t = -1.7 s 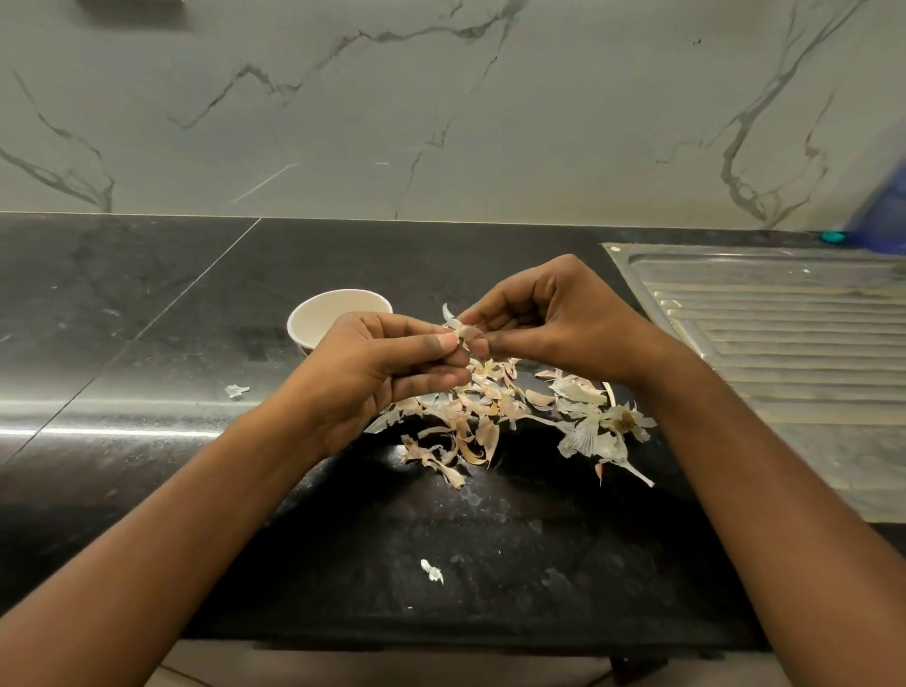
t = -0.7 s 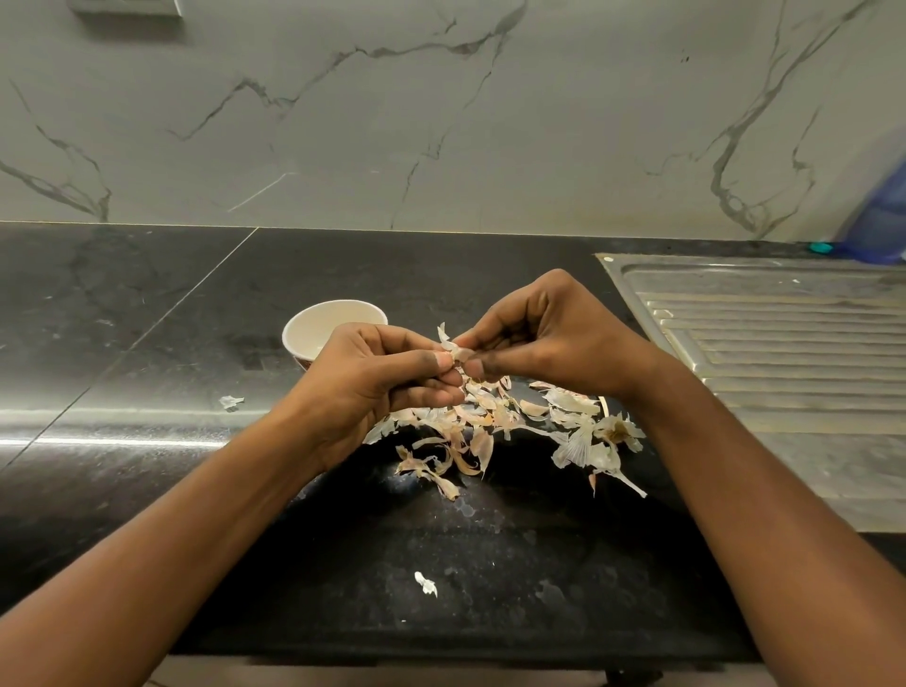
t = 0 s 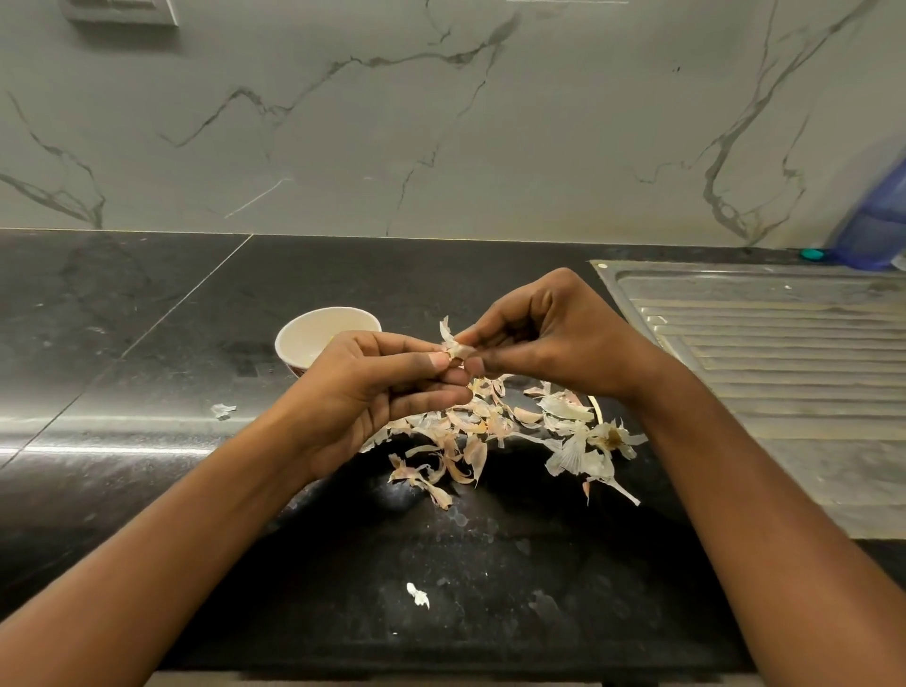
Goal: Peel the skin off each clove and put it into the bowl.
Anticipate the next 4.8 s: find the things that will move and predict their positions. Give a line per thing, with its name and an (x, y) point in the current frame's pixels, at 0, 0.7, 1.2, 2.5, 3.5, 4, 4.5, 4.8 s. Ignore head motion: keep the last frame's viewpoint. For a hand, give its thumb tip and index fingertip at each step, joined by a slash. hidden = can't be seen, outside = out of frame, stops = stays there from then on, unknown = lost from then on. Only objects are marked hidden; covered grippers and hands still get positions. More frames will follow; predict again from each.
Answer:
garlic clove: (459, 351) (451, 354) (456, 346) (450, 334) (450, 351) (450, 344) (448, 337) (442, 336)
left hand: (441, 367)/(456, 368) (438, 366)/(448, 373) (437, 361)/(449, 362) (432, 344)/(443, 349) (438, 360)/(444, 373) (434, 354)/(444, 364) (432, 353)/(439, 356) (434, 351)/(437, 351)
right hand: (476, 360)/(465, 337) (471, 368)/(459, 343) (475, 359)/(464, 332) (466, 353)/(458, 326) (449, 364)/(450, 341) (452, 360)/(449, 331) (466, 352)/(453, 323) (467, 354)/(451, 328)

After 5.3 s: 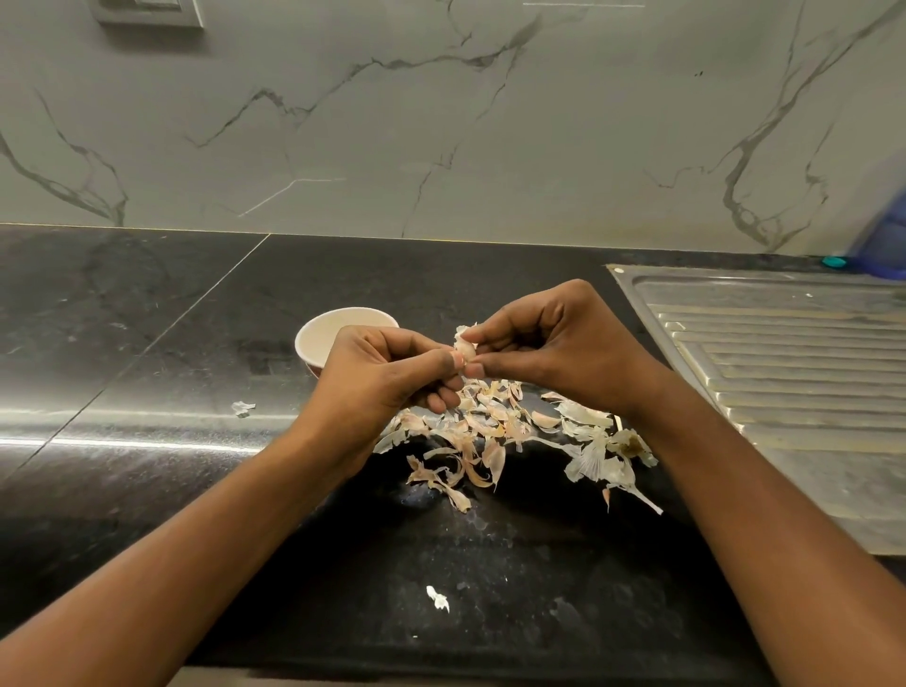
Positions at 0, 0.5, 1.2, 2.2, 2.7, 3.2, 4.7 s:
left hand: (450, 363)/(458, 372) (450, 351)/(461, 354) (451, 353)/(461, 357) (446, 355)/(460, 362) (443, 354)/(458, 360) (448, 358)/(455, 362) (442, 349)/(455, 353)
right hand: (479, 364)/(469, 336) (480, 354)/(473, 324) (479, 357)/(469, 326) (478, 360)/(470, 329) (479, 362)/(471, 331) (477, 360)/(470, 333) (485, 338)/(472, 308)

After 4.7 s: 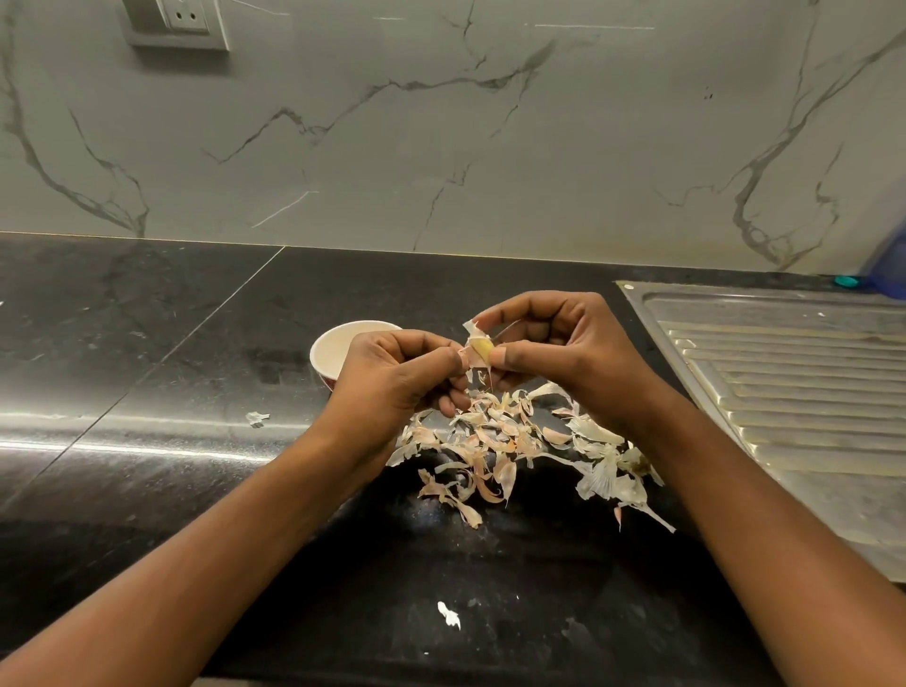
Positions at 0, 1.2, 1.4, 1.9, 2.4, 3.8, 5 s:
garlic clove: (480, 350) (478, 358) (478, 358) (476, 360) (487, 350) (475, 369) (474, 371)
left hand: (455, 364)/(468, 368) (457, 365)/(465, 363) (458, 365)/(466, 363) (453, 368)/(468, 367) (447, 365)/(471, 362) (464, 375)/(472, 369) (456, 377)/(463, 387)
right hand: (498, 354)/(485, 324) (491, 369)/(486, 350) (495, 368)/(486, 352) (495, 368)/(481, 355) (506, 356)/(489, 344) (506, 340)/(503, 346) (490, 357)/(485, 358)

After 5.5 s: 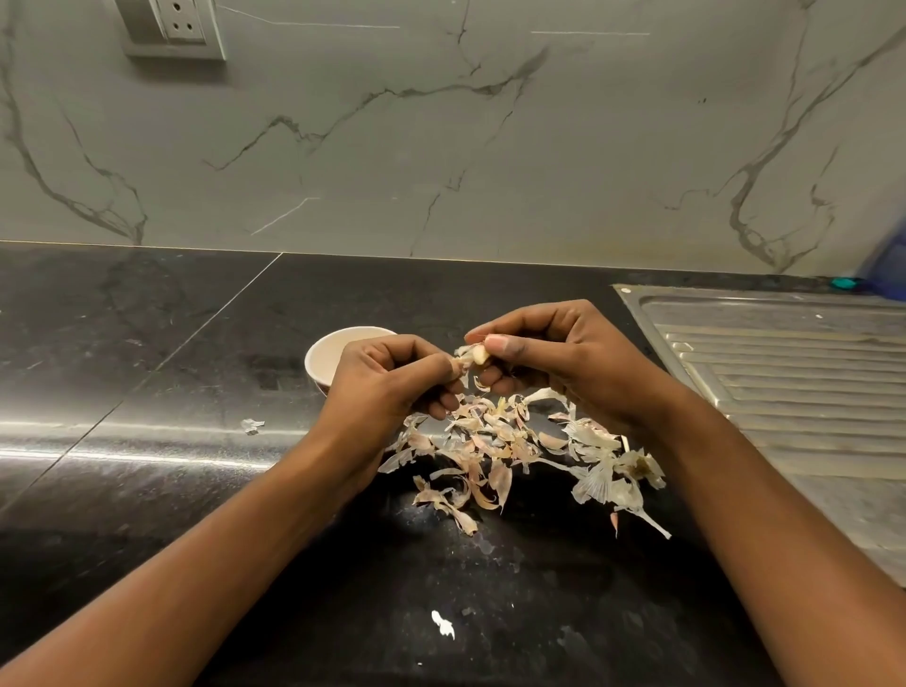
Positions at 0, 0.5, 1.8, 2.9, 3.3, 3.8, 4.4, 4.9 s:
garlic clove: (477, 356) (475, 364) (485, 346) (484, 352) (478, 365) (491, 324) (482, 354) (486, 363)
left hand: (449, 368)/(456, 379) (469, 378)/(466, 367) (470, 386)/(470, 373) (462, 368)/(473, 368) (454, 366)/(466, 376) (464, 378)/(471, 387) (464, 379)/(468, 369) (456, 360)/(464, 366)
right hand: (502, 348)/(478, 341) (493, 353)/(483, 348) (510, 348)/(486, 341) (509, 348)/(481, 347) (493, 374)/(477, 361) (512, 331)/(493, 324) (505, 363)/(486, 342) (504, 376)/(492, 352)

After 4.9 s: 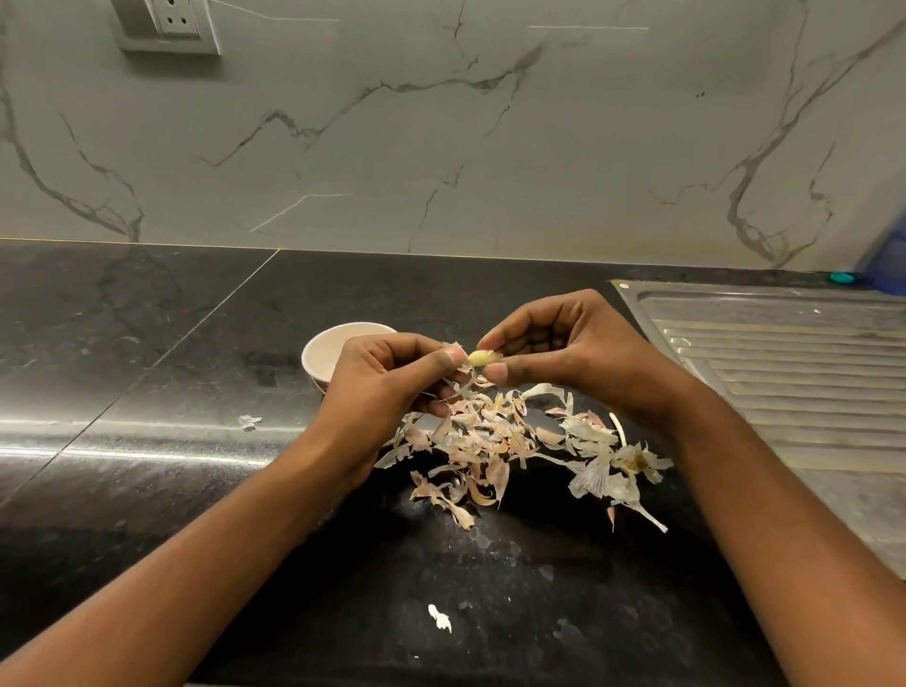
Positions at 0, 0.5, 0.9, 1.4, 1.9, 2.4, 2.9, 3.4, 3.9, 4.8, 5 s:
garlic clove: (483, 358) (507, 312) (424, 302) hidden hidden hidden hidden hidden hidden hidden hidden
small garlic clove: (549, 438) (549, 438) (549, 438) (549, 438) (549, 438) (549, 438) (549, 438) (548, 440) (549, 442) (503, 367) (486, 380)
left hand: (452, 355)/(461, 361) (406, 307)/(421, 345) (396, 315)/(406, 343) (333, 310)/(360, 337) (387, 327)/(404, 358) (418, 349)/(434, 366) (451, 394)/(460, 388) (445, 429)/(448, 420) (447, 388)/(448, 403) (459, 360)/(464, 366) (467, 374)/(473, 372)
right hand: (501, 371)/(489, 347) (517, 328)/(519, 311) (425, 311)/(436, 303) (380, 337)/(376, 338) (504, 399)/(505, 389) (524, 428)/(524, 420) (577, 392)/(548, 383) (548, 448)/(550, 434) (549, 450)/(553, 437) (513, 364)/(507, 378) (504, 388)/(495, 377)

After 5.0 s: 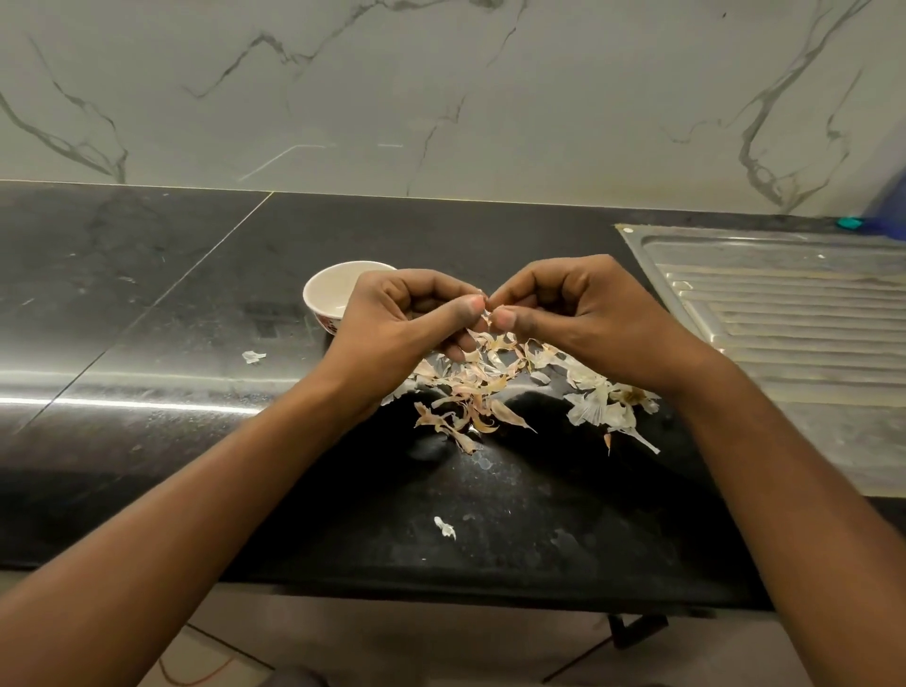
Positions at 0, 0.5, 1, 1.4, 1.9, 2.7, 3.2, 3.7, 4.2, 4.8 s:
small garlic clove: (488, 314) (492, 316) (488, 318) (487, 320) (487, 307) (485, 289) (486, 299) (480, 310) (488, 305) (489, 310)
left hand: (471, 306)/(476, 305) (471, 318)/(477, 316) (469, 323)/(478, 324) (470, 320)/(480, 323) (468, 307)/(478, 311) (465, 297)/(477, 297) (469, 299)/(478, 303) (468, 313)/(472, 315) (472, 312)/(477, 315) (476, 316)/(477, 324)
right hand: (507, 320)/(498, 310) (511, 326)/(498, 307) (504, 328)/(496, 311) (502, 330)/(496, 314) (502, 317)/(494, 301) (500, 301)/(491, 281) (505, 311)/(495, 293) (502, 318)/(488, 300) (502, 310)/(496, 297) (502, 314)/(497, 303)

